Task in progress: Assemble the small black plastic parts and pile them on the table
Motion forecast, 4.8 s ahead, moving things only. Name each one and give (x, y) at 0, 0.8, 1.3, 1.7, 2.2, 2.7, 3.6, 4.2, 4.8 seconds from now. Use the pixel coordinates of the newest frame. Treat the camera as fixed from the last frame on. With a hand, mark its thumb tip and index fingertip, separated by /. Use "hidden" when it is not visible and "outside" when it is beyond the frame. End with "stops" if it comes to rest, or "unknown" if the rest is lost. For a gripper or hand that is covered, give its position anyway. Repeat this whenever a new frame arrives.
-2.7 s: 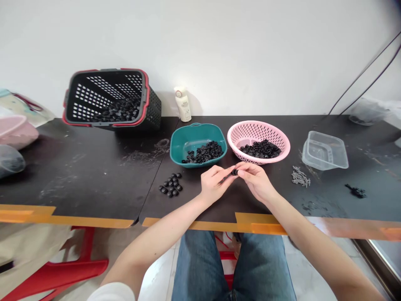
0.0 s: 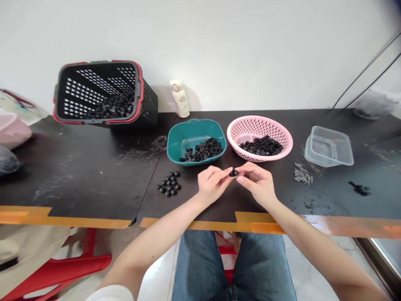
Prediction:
right hand: (236, 179)/(236, 171) (237, 176)/(237, 171) (237, 178)/(240, 170) (236, 179)/(238, 173) (236, 179)/(237, 171) (237, 179)/(239, 173) (238, 180)/(246, 169) stops

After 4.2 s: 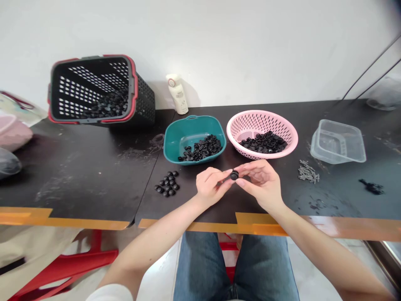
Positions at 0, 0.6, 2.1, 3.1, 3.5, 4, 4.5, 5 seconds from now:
right hand: (237, 183)/(246, 171) (239, 182)/(245, 172) (240, 182)/(241, 179) (240, 178)/(243, 178) (240, 179)/(237, 171) (240, 176)/(243, 176) stops

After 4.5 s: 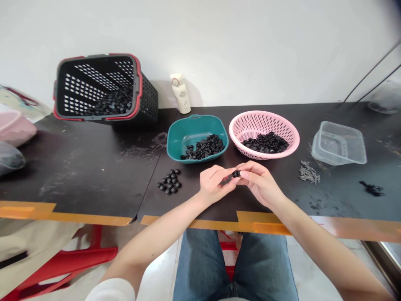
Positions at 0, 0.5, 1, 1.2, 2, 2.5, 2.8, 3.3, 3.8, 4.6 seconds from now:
small black plastic wheel assembly: (236, 174) (237, 175) (235, 173) (233, 174) (226, 172) (222, 171) hidden hidden hidden hidden
left hand: (238, 178)/(236, 170) (240, 180)/(239, 170) (239, 179)/(235, 170) (240, 181)/(240, 168) (237, 177)/(237, 170) (226, 176)/(229, 167) (190, 191)/(195, 185) (187, 148)/(186, 142) (195, 146)/(190, 142) (252, 184)/(247, 181)
right hand: (241, 174)/(241, 171) (241, 175)/(243, 174) (239, 173)/(243, 170) (238, 175)/(248, 171) (233, 174)/(246, 173) (241, 164)/(243, 163) (239, 166)/(240, 164) (238, 168)/(238, 165) (238, 164)/(237, 162) (267, 134)/(268, 131)

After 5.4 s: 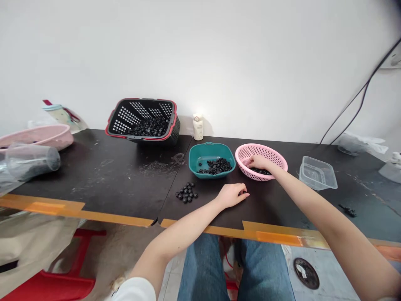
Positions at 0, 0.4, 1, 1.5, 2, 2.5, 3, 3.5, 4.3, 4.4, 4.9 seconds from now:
small black plastic housing: (242, 191) (241, 192) (238, 184) (238, 187) (241, 185) (235, 183) stops
small black plastic wheel: hidden (249, 163) (262, 190) hidden hidden hidden hidden hidden hidden hidden hidden
small metal pin: hidden hidden hidden hidden (286, 182) (240, 174) (244, 175) (242, 178) stops
left hand: (249, 196)/(246, 193) (248, 195)/(244, 193) (243, 188)/(243, 184) (244, 189)/(243, 189) (248, 190)/(243, 188) (239, 184)/(237, 186) (243, 184)/(237, 183) stops
right hand: (245, 165)/(248, 166) (250, 164)/(248, 162) (259, 192)/(258, 188) (294, 187)/(295, 187) (287, 183)/(286, 184) (246, 175)/(242, 169) (245, 178)/(244, 174) (244, 178)/(244, 176) (246, 177)/(251, 180) (247, 177)/(252, 181) (244, 180)/(251, 184)

